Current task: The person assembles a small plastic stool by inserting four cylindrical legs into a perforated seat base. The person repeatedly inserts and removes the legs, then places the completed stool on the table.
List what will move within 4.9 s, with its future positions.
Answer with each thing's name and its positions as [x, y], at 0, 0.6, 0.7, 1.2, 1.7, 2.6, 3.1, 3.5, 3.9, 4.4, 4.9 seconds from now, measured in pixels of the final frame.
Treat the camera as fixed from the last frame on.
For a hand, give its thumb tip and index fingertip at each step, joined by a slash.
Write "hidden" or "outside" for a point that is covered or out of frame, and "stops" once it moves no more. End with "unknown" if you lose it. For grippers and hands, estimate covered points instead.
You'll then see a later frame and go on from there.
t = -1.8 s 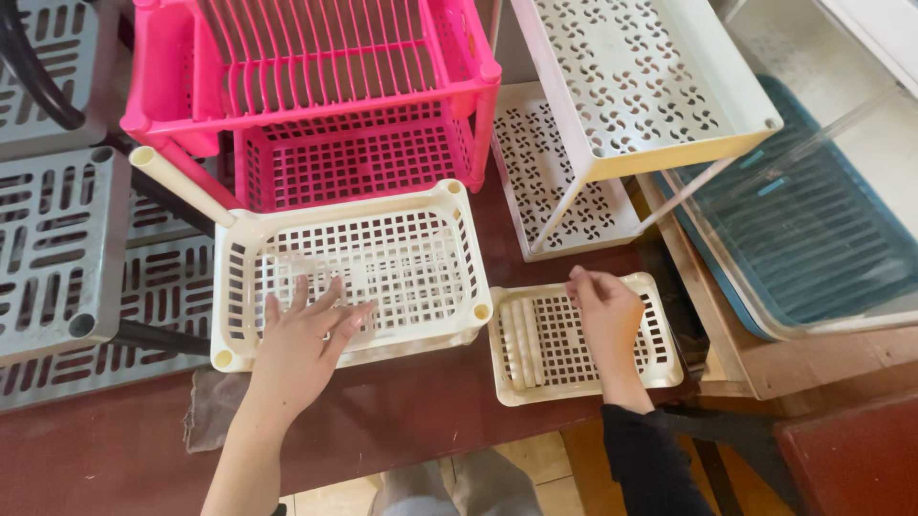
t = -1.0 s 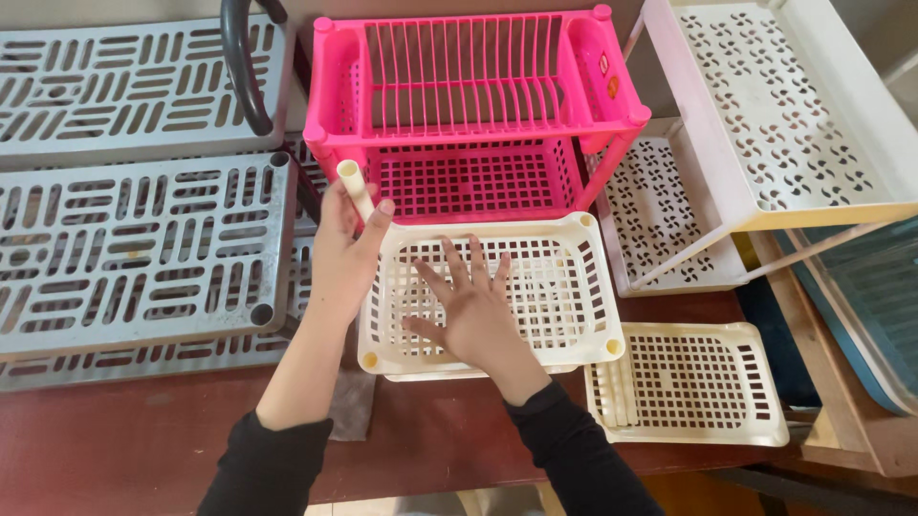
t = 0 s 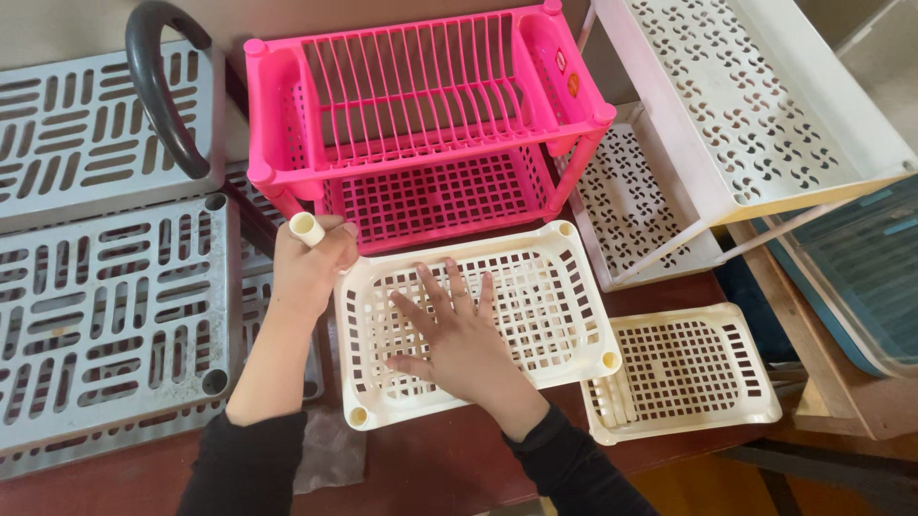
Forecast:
cream cylindrical plastic leg: [321, 244] [328, 235] [319, 232] [317, 229] [323, 235] [353, 267] [515, 325] [706, 324] [667, 375] stops
left hand: [347, 222]/[338, 258] [350, 212]/[349, 245] [335, 204]/[350, 234] [341, 204]/[347, 237] [352, 213]/[346, 244] [360, 253]/[347, 245] [527, 331]/[512, 304] [587, 375]/[553, 308] [592, 380]/[556, 319] stops
right hand: [389, 366]/[395, 294] [392, 365]/[400, 294] [393, 364]/[401, 292] [390, 364]/[400, 293] [389, 362]/[399, 291] [420, 321]/[456, 248] [525, 360]/[522, 313] [692, 340]/[702, 304] [663, 387]/[672, 360] stops

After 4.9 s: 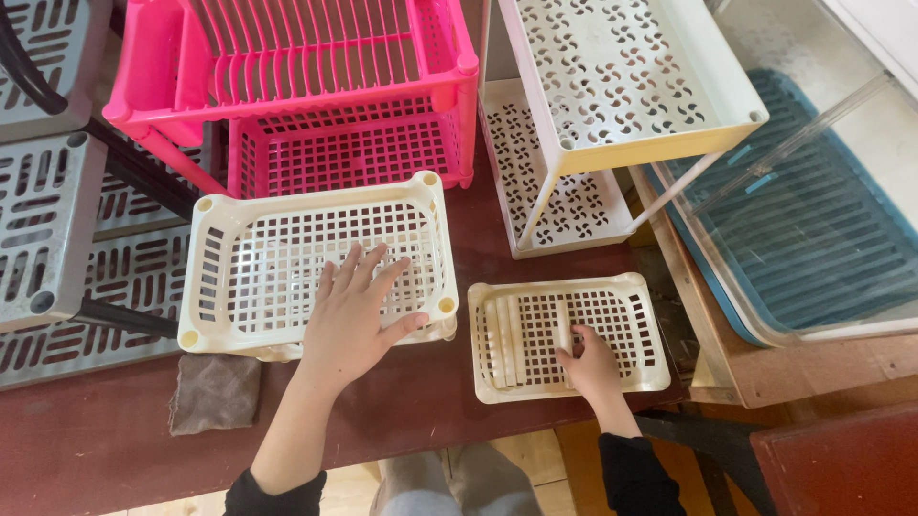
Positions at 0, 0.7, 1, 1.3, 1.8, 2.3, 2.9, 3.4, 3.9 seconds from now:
cream cylindrical plastic leg: [564, 338] [564, 344] [532, 342] [524, 347] stops
left hand: [427, 318]/[402, 260] [427, 318]/[400, 262] [426, 318]/[400, 260] [389, 303]/[387, 265] [161, 330]/[168, 303] [194, 342]/[252, 312] [199, 354]/[260, 357] [179, 289]/[240, 276] [189, 206]/[238, 197]
right hand: [558, 352]/[574, 327] [558, 355]/[573, 330] [532, 350]/[549, 329] [511, 303]/[517, 286] [284, 360]/[277, 293] [292, 342]/[264, 276] [295, 334]/[264, 279] stops

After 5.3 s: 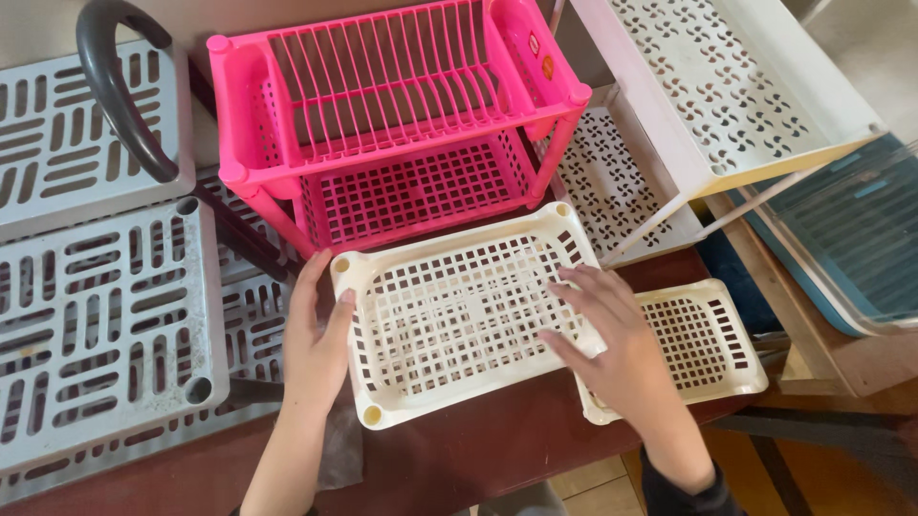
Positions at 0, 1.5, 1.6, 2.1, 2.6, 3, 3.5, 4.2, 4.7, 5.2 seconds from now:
cream perforated tray with open corner sockets: [468, 312] [508, 330] [508, 329] [472, 323] [470, 321] [474, 309] [475, 304] [469, 303] [474, 311] [475, 312]
left hand: [351, 293]/[330, 254] [563, 392]/[558, 383] [563, 393]/[557, 384] [564, 392]/[555, 386] [556, 386]/[548, 378] [562, 369]/[553, 363] [563, 358]/[554, 352] [560, 362]/[548, 353] [556, 370]/[545, 358] [557, 381]/[550, 365]
right hand: [546, 339]/[554, 290] [645, 334]/[576, 328] [617, 292]/[581, 303] [568, 238]/[546, 223] [564, 227]/[536, 240] [558, 226]/[529, 239] [561, 227]/[530, 241] [566, 226]/[532, 239] [569, 222]/[534, 235] [591, 212]/[556, 216]

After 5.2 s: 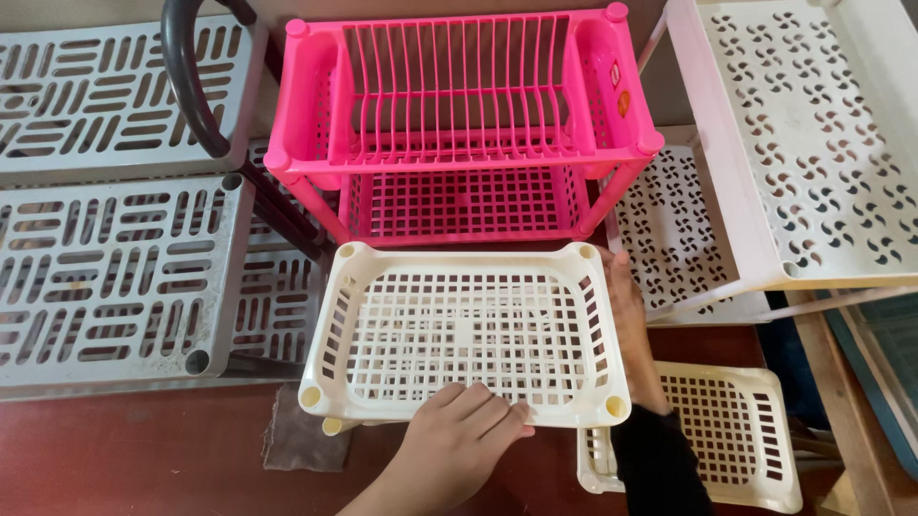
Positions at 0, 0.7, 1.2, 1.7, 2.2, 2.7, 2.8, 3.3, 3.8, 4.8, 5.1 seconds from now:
cream cylindrical plastic leg: hidden hidden hidden hidden [637, 420] [695, 451] [722, 448] [792, 408] [684, 369] [648, 363] [656, 373]
cream perforated tray with open corner sockets: [465, 334] [558, 370] [634, 436] [600, 407] [552, 378] [488, 338] [482, 341] [504, 344] [528, 383] [524, 378] [542, 388]
cream perforated tray with capped corners: [686, 433] [686, 433] [686, 433] [675, 420] [671, 412] [696, 445] [706, 447] [619, 434] [543, 396] [530, 369] [547, 380]
left hand: [523, 434]/[520, 416] [499, 414]/[495, 359] [491, 410]/[456, 345] [466, 411]/[448, 361] [422, 404]/[414, 360] [371, 389]/[357, 345] [370, 389]/[353, 343] [399, 424]/[382, 365] [395, 429]/[405, 381] [392, 381]/[402, 321] [424, 381]/[415, 322]
right hand: [619, 257]/[585, 250] [695, 370]/[708, 311] [776, 421]/[784, 356] [751, 420]/[777, 401] [780, 424]/[781, 406] [844, 417]/[845, 387] [864, 412]/[870, 386] [828, 395]/[829, 348] [723, 351]/[733, 304] [683, 366]/[699, 322] [692, 381]/[707, 339]

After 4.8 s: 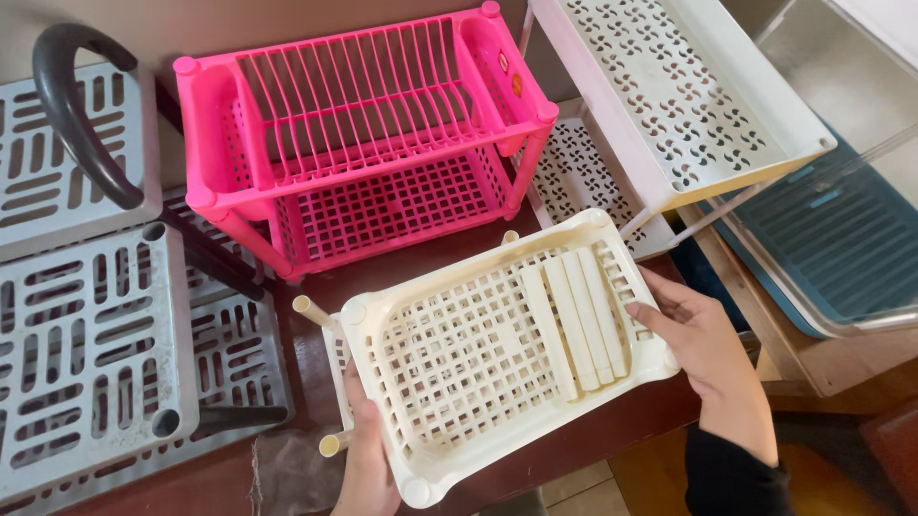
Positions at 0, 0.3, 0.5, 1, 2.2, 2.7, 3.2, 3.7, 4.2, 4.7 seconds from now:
cream cylindrical plastic leg: [602, 311] [611, 317] [627, 321] [718, 344] [696, 356] [605, 357] stops
cream perforated tray with open corner sockets: [502, 358] [520, 363] [538, 369] [613, 383] [635, 368] stops
cream perforated tray with capped corners: [505, 348] [521, 355] [540, 361] [614, 374] [634, 362] stops
left hand: [380, 396]/[372, 340] [411, 387]/[385, 338] [432, 393]/[401, 341] [534, 426]/[479, 372] [575, 395]/[550, 364] [560, 409]/[550, 396] [488, 404]/[468, 373] stops
right hand: [630, 309]/[632, 268] [641, 319]/[642, 282] [658, 324]/[660, 287] [725, 316]/[724, 298] [711, 333]/[709, 309] [674, 323]/[692, 281] [518, 387]/[518, 350] [521, 369]/[525, 364] stops

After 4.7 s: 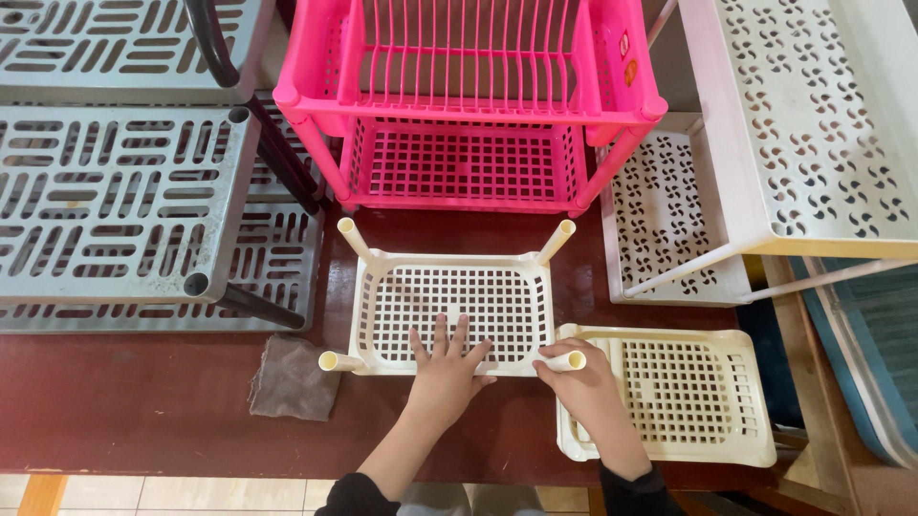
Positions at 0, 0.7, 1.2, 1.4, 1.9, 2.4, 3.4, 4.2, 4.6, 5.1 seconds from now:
right hand: [536, 365]/[541, 355] [538, 363]/[543, 360] [540, 367]/[548, 359] [538, 364]/[545, 359] [544, 375]/[544, 361] [541, 368]/[544, 361] [536, 374]/[557, 382] [531, 366]/[554, 375] [533, 340]/[547, 356] [550, 357]/[562, 356]

